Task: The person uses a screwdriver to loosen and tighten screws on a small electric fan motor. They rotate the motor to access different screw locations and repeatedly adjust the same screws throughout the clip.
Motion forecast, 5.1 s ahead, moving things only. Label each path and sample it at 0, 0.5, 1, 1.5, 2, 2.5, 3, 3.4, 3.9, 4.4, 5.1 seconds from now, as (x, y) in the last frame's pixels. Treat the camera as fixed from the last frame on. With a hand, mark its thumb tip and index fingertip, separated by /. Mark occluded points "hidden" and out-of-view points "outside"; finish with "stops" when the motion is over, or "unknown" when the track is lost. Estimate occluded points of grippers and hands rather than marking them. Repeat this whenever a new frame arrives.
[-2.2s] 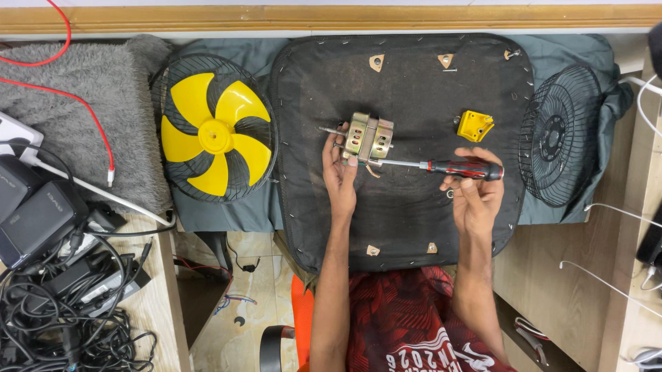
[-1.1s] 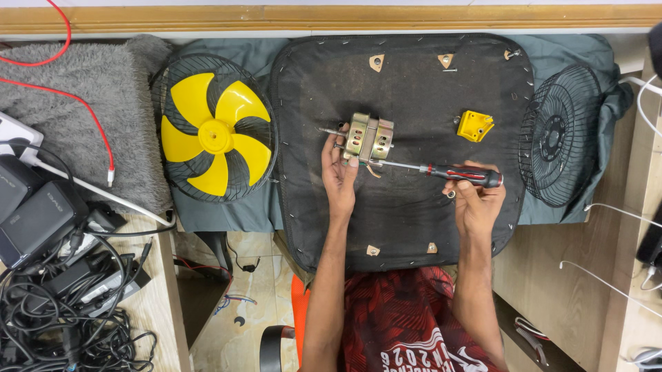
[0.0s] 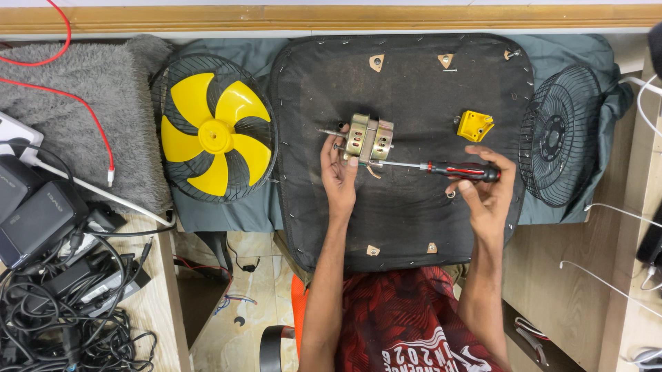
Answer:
red and black screwdriver: (439, 168) (434, 174) (430, 177) (426, 184) (429, 183) (427, 183) (432, 185) (433, 178) (434, 177) (427, 182) (437, 174)
right hand: (464, 182)/(484, 163) (460, 184)/(470, 171) (449, 191)/(464, 178) (440, 199)/(458, 185) (453, 191)/(456, 187) (445, 197)/(464, 185) (454, 204)/(479, 188) (459, 184)/(467, 183) (458, 191)/(471, 178) (443, 200)/(460, 183) (465, 189)/(480, 172)

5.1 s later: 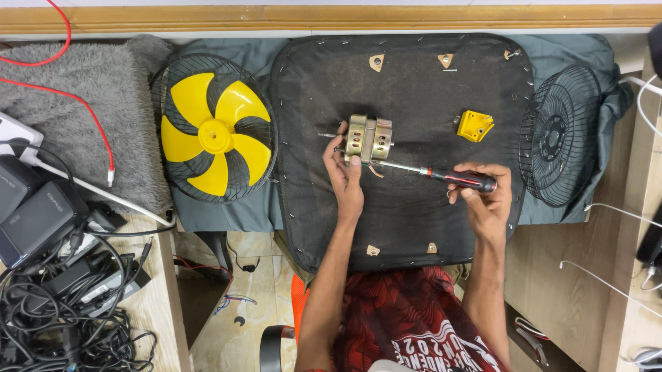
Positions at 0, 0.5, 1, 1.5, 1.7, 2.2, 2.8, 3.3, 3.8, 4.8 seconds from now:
red and black screwdriver: (438, 174) (441, 170) (439, 168) (439, 163) (438, 163) (442, 161) (439, 164) (439, 161) (438, 160) (431, 160)
left hand: (357, 157)/(342, 136) (360, 160)/(344, 142) (362, 163)/(347, 146) (360, 161)/(344, 143) (360, 162)/(344, 144) (361, 163)/(344, 143) (360, 162)/(343, 142) (358, 162)/(344, 144) (360, 162)/(343, 143) (387, 162)/(335, 137)
right hand: (465, 188)/(480, 172) (475, 185)/(495, 167) (472, 162)/(476, 161) (470, 166)/(480, 153) (471, 164)/(476, 157) (474, 166)/(477, 150) (472, 171)/(484, 149) (464, 161)/(482, 151) (466, 159)/(476, 153) (460, 159)/(462, 154)

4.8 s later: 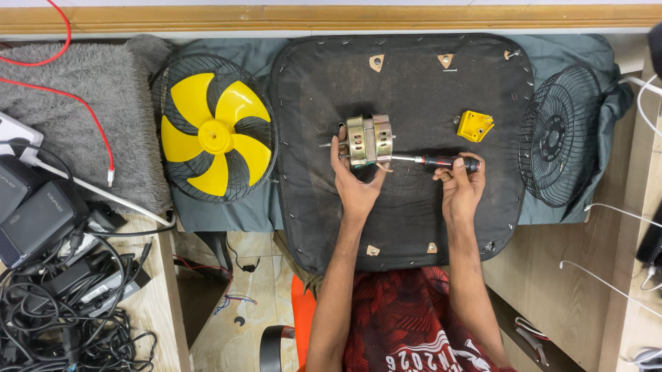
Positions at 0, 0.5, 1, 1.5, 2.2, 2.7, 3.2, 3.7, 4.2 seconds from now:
red and black screwdriver: (431, 160) (455, 167) (441, 148) (437, 154) (437, 145) (443, 148) (442, 150) (439, 157) (439, 156)
left hand: (387, 162)/(335, 137) (393, 165)/(337, 112) (390, 144)/(361, 108) (387, 154)/(365, 126) (387, 151)/(361, 126) (388, 151)/(361, 127) (386, 154)/(356, 132) (386, 156)/(354, 133) (384, 156)/(352, 135)
right hand: (460, 159)/(462, 154) (497, 167)/(483, 163) (481, 163)/(475, 148) (472, 160)/(462, 161) (473, 158)/(482, 139) (478, 154)/(478, 147) (471, 168)/(483, 143) (471, 169)/(481, 149) (461, 166)/(471, 148)

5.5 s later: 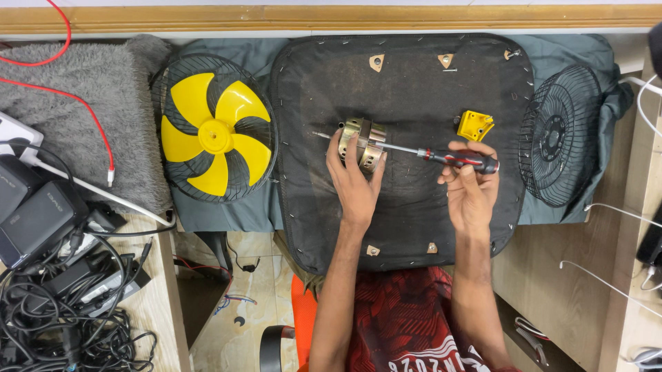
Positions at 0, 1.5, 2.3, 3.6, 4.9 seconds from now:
red and black screwdriver: (438, 156) (456, 173) (449, 152) (431, 153) (439, 147)
left hand: (385, 155)/(353, 133) (387, 161)/(370, 124) (388, 156)/(360, 125) stops
right hand: (468, 166)/(473, 146) (506, 162)/(479, 159) (498, 163)/(477, 146) (471, 165)/(454, 151) (471, 157)/(474, 141)

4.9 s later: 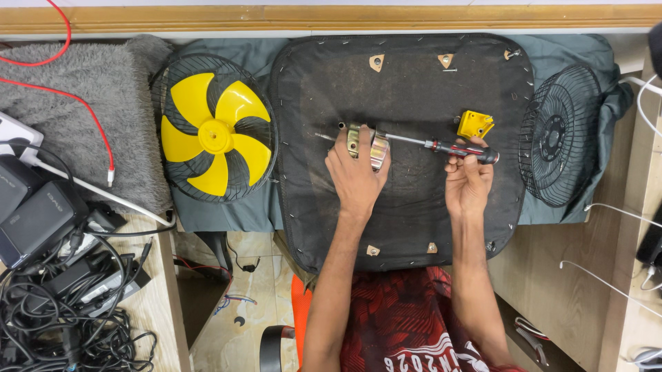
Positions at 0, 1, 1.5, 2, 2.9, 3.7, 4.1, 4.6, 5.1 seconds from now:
right hand: (472, 156)/(474, 140) (476, 152)/(477, 141) (485, 151)/(474, 136) (472, 162)/(490, 143) (483, 151)/(484, 130) (475, 152)/(485, 131) (474, 154)/(484, 129) (474, 154)/(485, 131) (482, 149)/(481, 130)

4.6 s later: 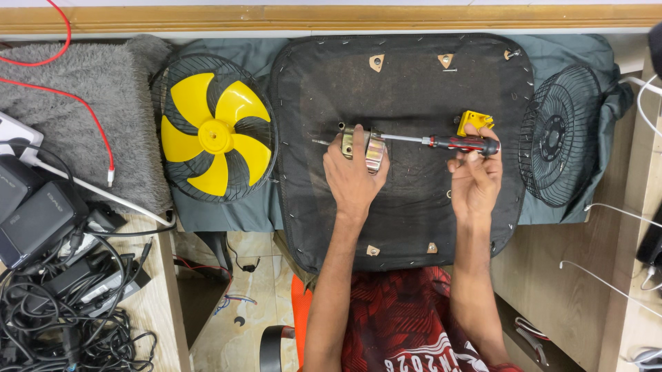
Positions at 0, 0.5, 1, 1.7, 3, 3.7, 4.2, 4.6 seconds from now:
right hand: (475, 153)/(485, 131) (482, 149)/(481, 129) (469, 156)/(479, 132) (474, 164)/(484, 142) (482, 163)/(477, 141) (469, 164)/(472, 144) (481, 163)/(475, 144) (464, 169)/(476, 144)

